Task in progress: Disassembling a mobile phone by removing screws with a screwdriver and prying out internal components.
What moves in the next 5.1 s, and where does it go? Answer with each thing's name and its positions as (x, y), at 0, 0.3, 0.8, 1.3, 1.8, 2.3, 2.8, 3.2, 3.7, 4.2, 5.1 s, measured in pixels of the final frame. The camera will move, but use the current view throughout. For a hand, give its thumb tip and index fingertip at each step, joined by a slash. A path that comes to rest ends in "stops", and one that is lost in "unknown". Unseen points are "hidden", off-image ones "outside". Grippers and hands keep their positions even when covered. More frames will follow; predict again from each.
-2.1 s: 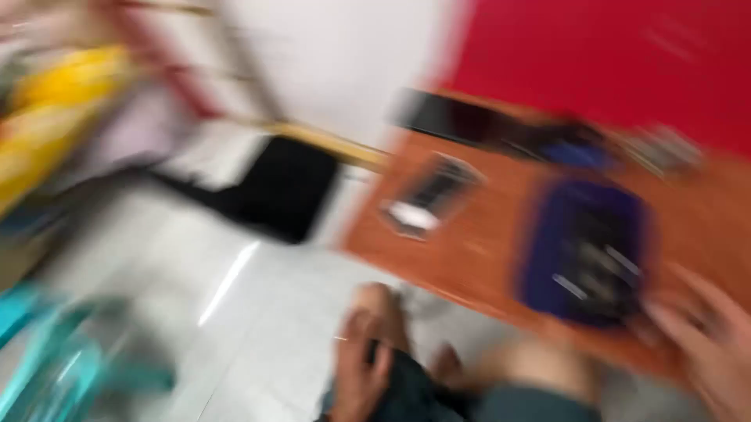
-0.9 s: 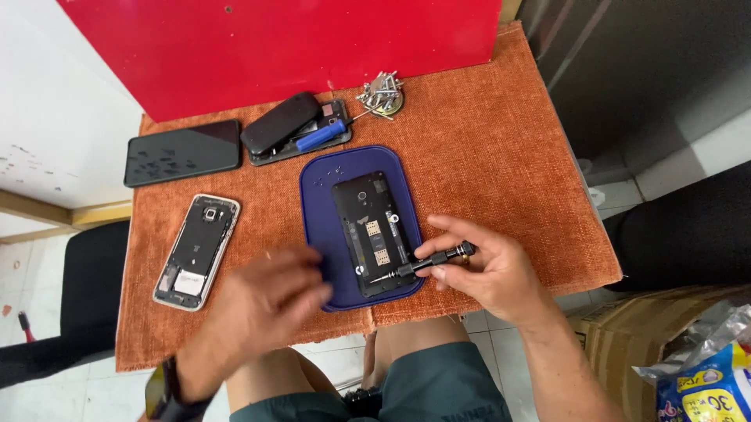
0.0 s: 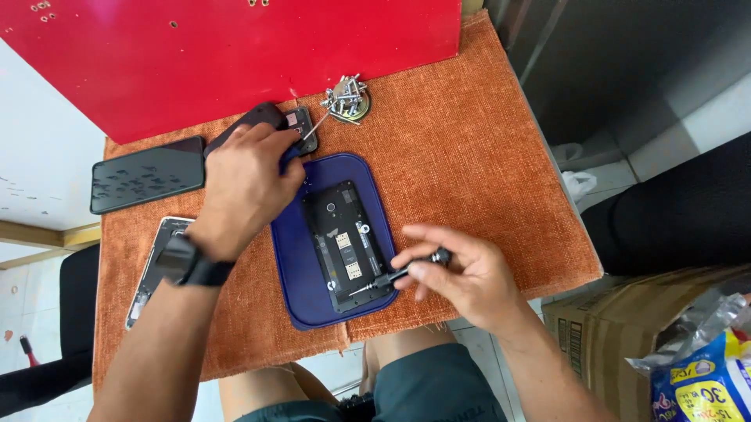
black precision screwdriver: (402, 272) (411, 245) (376, 215) (356, 258) outside outside outside outside outside (475, 266) (507, 250)
blue-handled screwdriver: (298, 145) (294, 223) (266, 270) (292, 316) outside outside outside outside (184, 343) (240, 206) (277, 137)
left hand: (295, 164)/(296, 145) (291, 243)/(297, 212) (278, 282)/(272, 252) (304, 336)/(307, 303) outside/(235, 405) outside outside outside outside (251, 226)/(243, 209) (273, 146)/(289, 127)
right hand: (415, 275)/(402, 233) (427, 222)/(418, 194) (397, 174)/(391, 164) (314, 236)/(318, 259) outside outside outside outside outside (489, 230)/(417, 232) (530, 219)/(487, 213)

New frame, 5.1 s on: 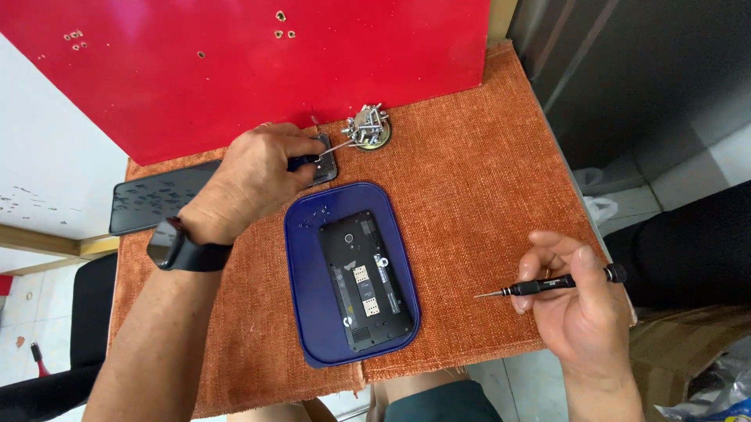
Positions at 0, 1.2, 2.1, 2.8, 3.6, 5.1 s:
black precision screwdriver: (554, 282) (539, 264) (538, 259) (352, 181) (372, 278) hidden
blue-handled screwdriver: (313, 158) (339, 160) (325, 170) stops
left hand: (308, 167)/(325, 148) (335, 168)/(340, 161) (296, 208)/(289, 187) (300, 314)/(292, 284) (337, 364)/(329, 332) (343, 366)/(352, 337)
right hand: (581, 252)/(531, 243) (536, 267)/(538, 220) (530, 262)/(559, 196) (332, 173)/(347, 127) (357, 270)/(358, 225) (349, 296)/(339, 287)

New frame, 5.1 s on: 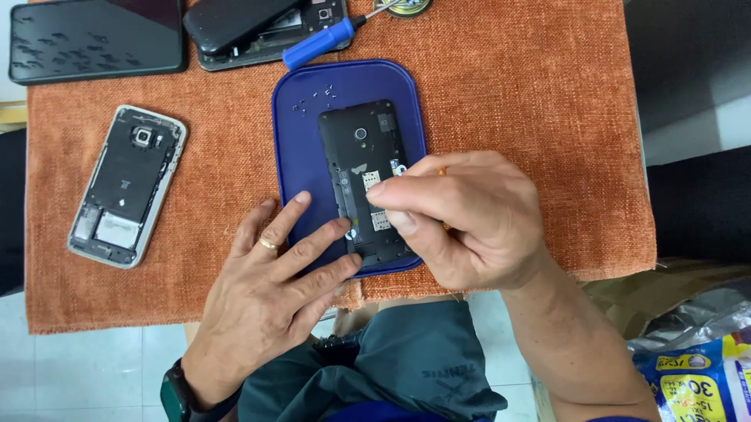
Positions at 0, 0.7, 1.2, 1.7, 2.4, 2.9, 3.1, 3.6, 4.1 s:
black precision screwdriver: hidden hidden hidden (392, 286) (426, 257) (425, 262) (424, 262) (430, 249) (438, 246)
left hand: (346, 285)/(362, 254) (344, 287)/(359, 260) (344, 288)/(359, 263) (334, 294)/(350, 271) (345, 296)/(350, 266) (342, 293)/(351, 266) (343, 291)/(354, 266) (351, 288)/(358, 259) (346, 294)/(353, 265)
right hand: (391, 202)/(377, 189) (385, 234)/(370, 211) (358, 250)/(364, 252) (380, 281)/(367, 277) (411, 271)/(366, 212) (412, 261)/(383, 226) (409, 248)/(400, 217) (416, 248)/(390, 217) (437, 251)/(399, 215)

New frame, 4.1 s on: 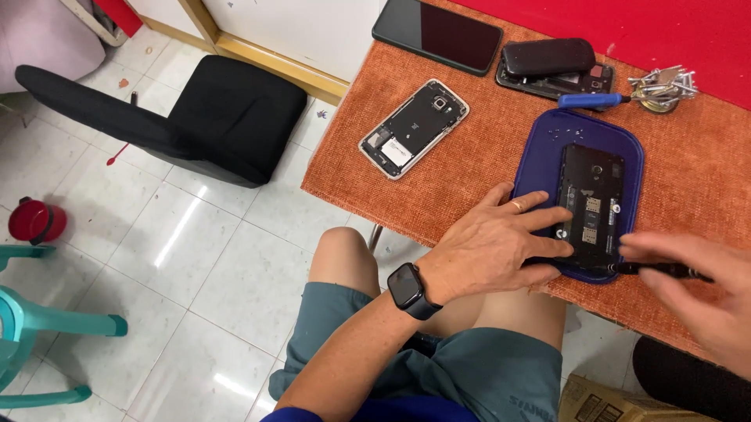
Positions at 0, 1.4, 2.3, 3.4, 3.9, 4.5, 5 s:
black precision screwdriver: (651, 268) (665, 270) (691, 273) hidden hidden hidden hidden
right hand: (644, 273)/(625, 233) (657, 264)/(648, 220) (663, 261)/(638, 227) (654, 266)/(634, 216) (672, 257)/(673, 226) (664, 265)/(668, 234) (663, 251)/(644, 227)

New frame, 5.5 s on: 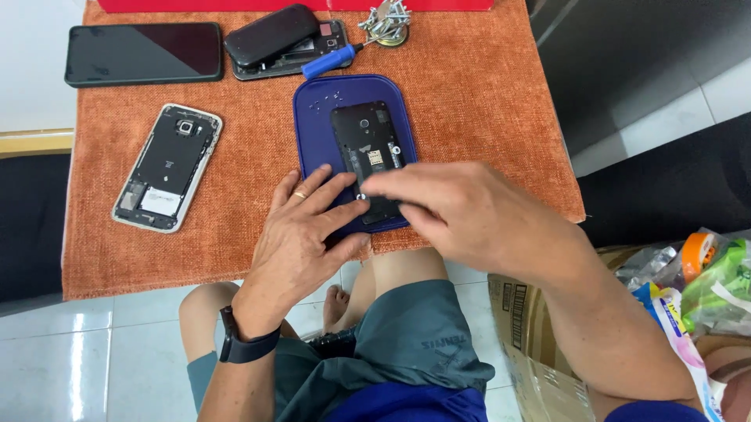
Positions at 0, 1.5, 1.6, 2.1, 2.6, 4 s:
black precision screwdriver: hidden (428, 202) (434, 200) (434, 198) (442, 187) (431, 199)
right hand: (403, 200)/(363, 183) (412, 215)/(385, 174) (416, 221)/(386, 175) (426, 207)/(401, 156) (438, 192)/(410, 161) (405, 204)/(381, 182)

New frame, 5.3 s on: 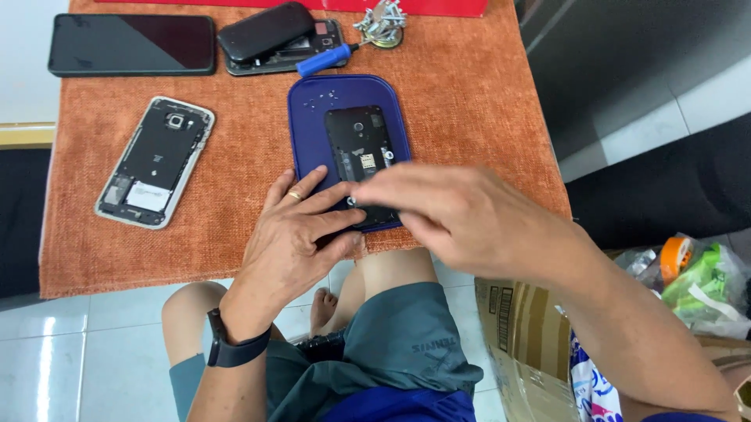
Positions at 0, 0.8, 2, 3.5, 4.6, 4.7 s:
right hand: (401, 194)/(369, 179) (390, 187)/(372, 158) (403, 210)/(368, 179) (400, 207)/(365, 189) (395, 203)/(357, 180) (393, 203)/(357, 175)

